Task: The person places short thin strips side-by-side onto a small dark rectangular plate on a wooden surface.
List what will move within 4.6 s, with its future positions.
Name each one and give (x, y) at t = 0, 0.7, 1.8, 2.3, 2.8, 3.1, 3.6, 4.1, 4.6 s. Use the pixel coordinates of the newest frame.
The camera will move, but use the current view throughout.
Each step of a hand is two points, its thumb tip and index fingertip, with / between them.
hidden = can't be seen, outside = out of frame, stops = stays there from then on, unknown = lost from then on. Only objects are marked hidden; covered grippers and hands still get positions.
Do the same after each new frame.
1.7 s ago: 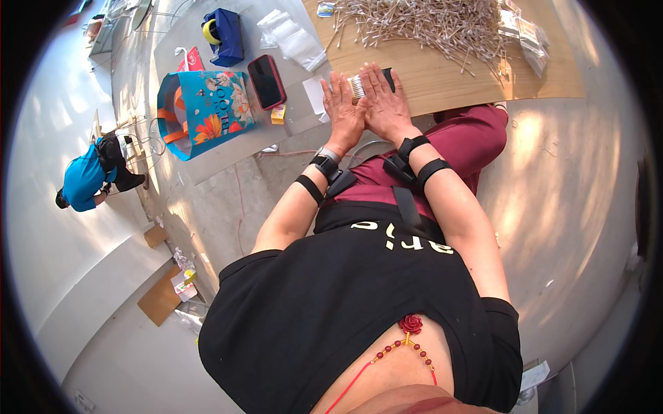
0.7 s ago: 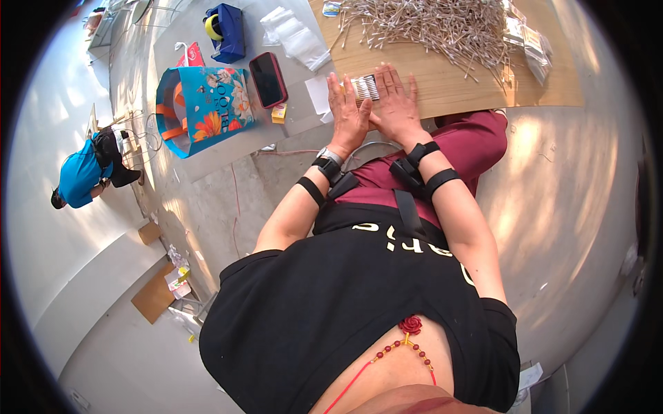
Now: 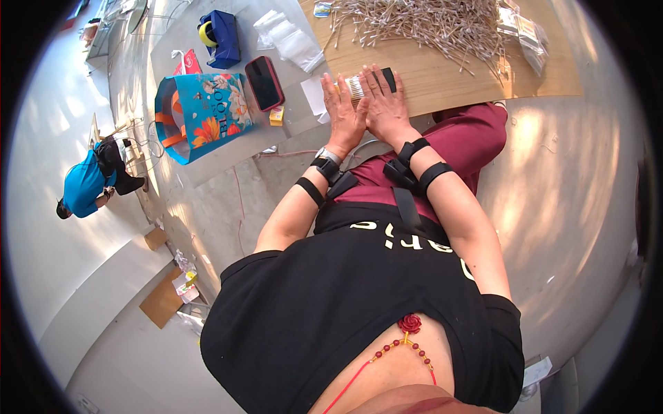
wooden cotton swab: hidden hidden hidden (423, 66) (423, 66) (423, 66) (427, 69) (418, 73) (414, 92)
right hand: (360, 109)/(363, 75) (361, 110)/(363, 76) (427, 83)/(436, 63) (437, 80)/(444, 64) (433, 77)/(440, 61) (435, 79)/(441, 64) (436, 76)/(440, 73) (428, 82)/(431, 79) (423, 93)/(427, 88)

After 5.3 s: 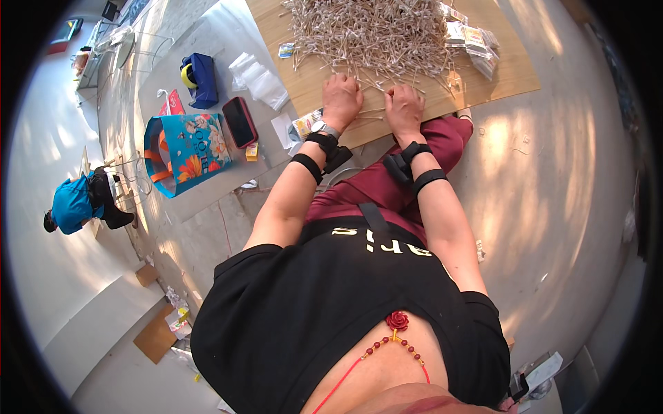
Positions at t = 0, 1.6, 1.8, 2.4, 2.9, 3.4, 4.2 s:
wooden cotton swab: (370, 118) (370, 118) (370, 118) (370, 118) (370, 118) (373, 120) (372, 132)
wooden cotton swab: hidden hidden hidden (358, 91) (373, 97) (366, 98) (366, 98)
left hand: (360, 91)/(356, 91) (371, 105)/(367, 102) (371, 105)/(368, 102) (361, 93)/(357, 91) (370, 107)/(364, 102) (367, 117)/(363, 114) (365, 134)/(363, 131)

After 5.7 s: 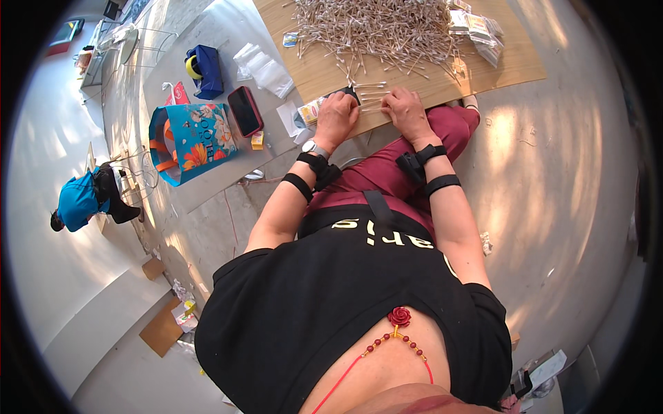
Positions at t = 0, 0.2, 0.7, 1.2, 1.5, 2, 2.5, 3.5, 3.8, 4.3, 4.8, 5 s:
wooden cotton swab: hidden hidden hidden hidden hidden hidden (348, 71) (346, 74) (346, 76) (373, 73) (378, 79) (377, 85)
left hand: (357, 108)/(353, 107) (360, 107)/(356, 105) (361, 95)/(361, 83) (366, 109)/(367, 103) (362, 93)/(361, 86) (351, 89)/(347, 85) (347, 78)/(341, 75) (343, 77)/(336, 81) (335, 76)/(330, 77) (364, 83)/(361, 82) stops
right hand: (383, 109)/(385, 104) (380, 110)/(383, 105) (392, 92)/(395, 89) (388, 94)/(390, 90) (386, 98)/(388, 93) (387, 89)/(390, 85) (383, 92)/(382, 87) (381, 93)/(383, 90) (380, 93)/(382, 90) (381, 93)/(383, 90) (385, 85)/(389, 82) (389, 81)/(393, 79)

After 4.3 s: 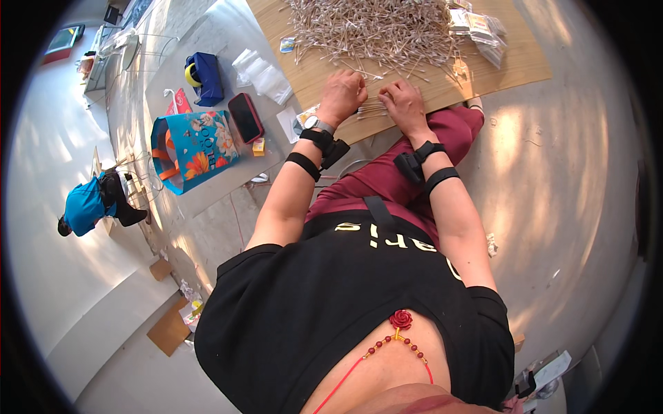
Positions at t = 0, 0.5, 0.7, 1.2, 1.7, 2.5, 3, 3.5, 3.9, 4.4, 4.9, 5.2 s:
wooden cotton swab: (372, 77) (377, 83) (377, 89) (373, 93) (373, 93) (373, 93) hidden hidden hidden hidden hidden hidden
wooden cotton swab: hidden hidden hidden (374, 77) (369, 70) (376, 77) (368, 82) (366, 84) (366, 86) (362, 85) (368, 91) hidden
wooden cotton swab: hidden hidden hidden hidden hidden hidden hidden hidden hidden hidden (358, 74) (370, 81)
left hand: (364, 87)/(360, 87) (366, 89)/(363, 88) (366, 89)/(365, 89) (367, 80)/(366, 74) (364, 72)/(364, 68) (366, 81)/(366, 76) (357, 74)/(358, 69) (347, 89)/(347, 76) (352, 94)/(348, 81) (345, 89)/(342, 86) (349, 81)/(344, 78) (361, 85)/(359, 85)
right hand: (381, 97)/(383, 94) (385, 89)/(389, 86) (389, 85)/(393, 82) (390, 84)/(394, 81) (385, 88)/(386, 84) (388, 86)/(391, 80) (383, 89)/(382, 79) (382, 88)/(377, 77) (378, 83)/(377, 76) (375, 84)/(376, 80) (377, 89)/(378, 86) (378, 92)/(377, 90)

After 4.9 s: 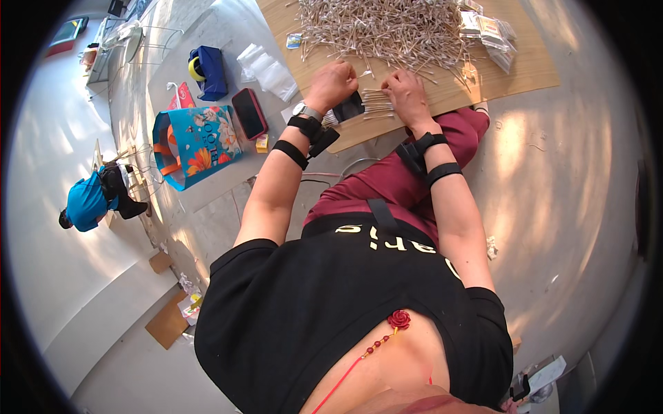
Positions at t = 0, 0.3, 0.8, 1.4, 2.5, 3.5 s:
wooden cotton swab: (365, 73) (377, 81) stops
left hand: (355, 80)/(351, 77) (368, 85)/(365, 84) (368, 79)/(367, 75) (363, 92)/(363, 83) (369, 97)/(365, 86) (363, 87)/(363, 82)

